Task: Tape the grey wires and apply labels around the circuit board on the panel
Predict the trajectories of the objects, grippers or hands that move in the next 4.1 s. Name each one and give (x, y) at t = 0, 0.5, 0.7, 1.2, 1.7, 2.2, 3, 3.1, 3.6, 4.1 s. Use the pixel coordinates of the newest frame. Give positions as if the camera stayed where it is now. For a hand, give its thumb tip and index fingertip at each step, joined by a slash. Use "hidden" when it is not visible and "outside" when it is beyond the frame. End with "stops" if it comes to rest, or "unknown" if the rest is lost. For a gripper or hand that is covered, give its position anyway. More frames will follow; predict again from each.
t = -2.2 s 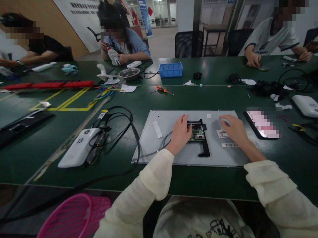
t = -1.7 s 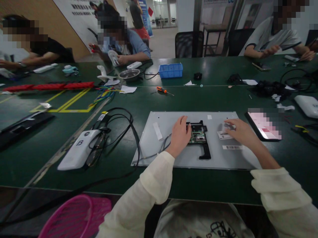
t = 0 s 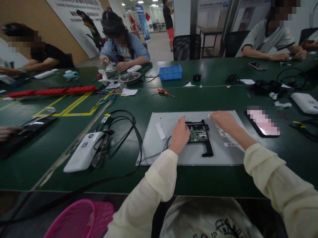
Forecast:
small white tape piece: (210, 116) (210, 117) (210, 117) (205, 118) (201, 120) (197, 122) stops
small white tape piece: hidden hidden hidden (226, 125) hidden hidden (223, 127) (218, 129) (210, 135) (211, 135)
left hand: (185, 125)/(186, 117) (185, 126)/(186, 117) (186, 126)/(187, 117) (186, 126)/(187, 117) (186, 126)/(186, 117) (190, 123)/(191, 116) (202, 136)/(208, 133) (202, 136)/(208, 132) (202, 135)/(209, 132) (203, 138)/(209, 137)

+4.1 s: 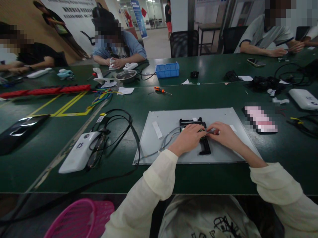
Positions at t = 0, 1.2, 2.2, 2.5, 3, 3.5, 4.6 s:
long white tape strip: (157, 130) (160, 130) (167, 142) (165, 142) (165, 143) (165, 145) (163, 141)
left hand: (200, 136)/(207, 135) (154, 123)/(155, 123) (165, 145)/(167, 140) (166, 148)/(167, 141) (167, 148)/(164, 138) (170, 151)/(165, 141) (176, 156)/(179, 157)
right hand: (208, 134)/(207, 133) (210, 131)/(208, 133) (174, 170)/(171, 153) (176, 170)/(171, 153) (176, 167)/(169, 154) (178, 159)/(172, 157) (194, 154)/(187, 150)

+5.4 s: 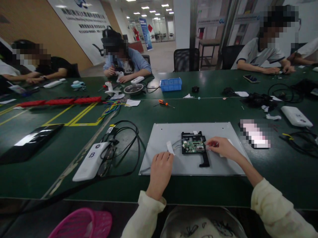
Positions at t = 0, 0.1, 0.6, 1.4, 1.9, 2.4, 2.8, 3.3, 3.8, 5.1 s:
long white tape strip: (170, 148) (168, 145) (162, 136) stops
small white tape piece: (195, 133) (195, 133) (195, 133) (200, 131) (203, 130) (206, 128) stops
small white tape piece: (208, 147) (209, 144) (219, 134) hidden hidden hidden hidden hidden hidden hidden
left hand: (170, 159)/(173, 157) (167, 152)/(170, 149) (167, 143)/(167, 144) (189, 135)/(192, 132) (186, 134)/(188, 130) (182, 133)/(185, 131) (185, 136)/(187, 131) stops
right hand: (210, 147)/(207, 145) (213, 143)/(211, 143) (220, 132)/(218, 128) (201, 130)/(197, 128) (207, 131)/(201, 128) (211, 131)/(206, 128) (208, 132)/(205, 131) stops

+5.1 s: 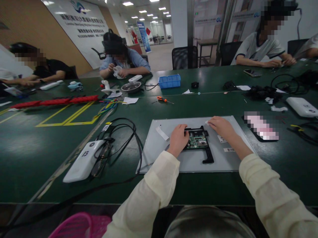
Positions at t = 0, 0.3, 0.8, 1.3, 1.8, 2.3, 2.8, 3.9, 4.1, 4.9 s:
small white tape piece: (207, 122) (207, 122) (209, 123) (202, 120) (187, 122) hidden hidden (187, 127) stops
left hand: (186, 131)/(188, 127) (187, 131)/(189, 127) (187, 131)/(189, 127) (186, 131)/(189, 127) (185, 131)/(187, 123) (185, 132)/(190, 129) (185, 132)/(188, 128) (184, 131)/(187, 127) (185, 130)/(186, 125) (201, 138)/(205, 134)
right hand: (209, 124)/(208, 124) (207, 125)/(207, 122) (208, 125)/(207, 124) (203, 120)/(201, 120) (190, 123)/(187, 121) (189, 126)/(185, 123) (190, 130)/(188, 131) (192, 127)/(189, 127) (206, 125)/(203, 123) (227, 130)/(223, 129)

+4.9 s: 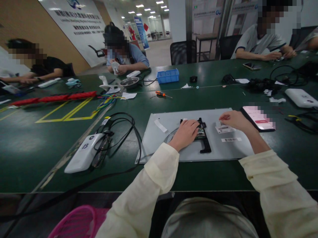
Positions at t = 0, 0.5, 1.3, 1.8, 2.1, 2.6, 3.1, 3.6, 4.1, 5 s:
long white tape strip: (160, 126) (160, 126) (160, 126) (160, 126) (160, 126) (160, 126) (162, 126) (163, 123) (169, 139) (170, 140)
small white tape piece: (220, 120) (217, 124) (209, 129) (208, 132) (207, 132) (208, 130) (207, 132) stops
left hand: (198, 129)/(201, 125) (198, 129)/(201, 126) (196, 130)/(203, 125) (205, 138)/(209, 134) (204, 138)/(208, 134) (201, 131)/(204, 125) (158, 123)/(157, 116) (158, 116)/(158, 116) (163, 134)/(164, 130) (171, 142)/(168, 133)
right hand: (223, 122)/(220, 121) (221, 127)/(216, 124) (212, 130)/(210, 129) (209, 132)/(208, 132) (209, 133)/(209, 132) (209, 125)/(208, 129) (204, 125)/(203, 126) (203, 125)/(201, 127) (186, 149)/(179, 139) (179, 166)/(175, 151)

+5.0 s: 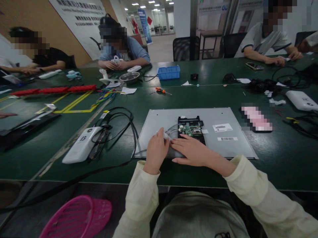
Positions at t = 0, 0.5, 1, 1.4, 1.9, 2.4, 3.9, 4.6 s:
long white tape strip: (166, 137) (166, 137) (167, 137) (161, 132) (165, 129) (156, 129) stops
small white tape piece: (205, 132) (205, 132) (205, 132) (206, 131) (206, 129) (211, 127) (217, 126) (217, 126)
left hand: (167, 139)/(165, 130) (167, 139)/(163, 126) (166, 139)/(167, 130) (171, 144)/(174, 138) (168, 141)/(172, 139) (158, 138)/(162, 137) (187, 117)/(187, 116) (183, 118)/(186, 118)
right hand: (173, 163)/(170, 148) (174, 163)/(170, 149) (174, 159)/(171, 149) (192, 136)/(185, 134) (207, 132)/(203, 129) (215, 125)/(210, 122) (193, 136)/(187, 129) (192, 137)/(187, 128)

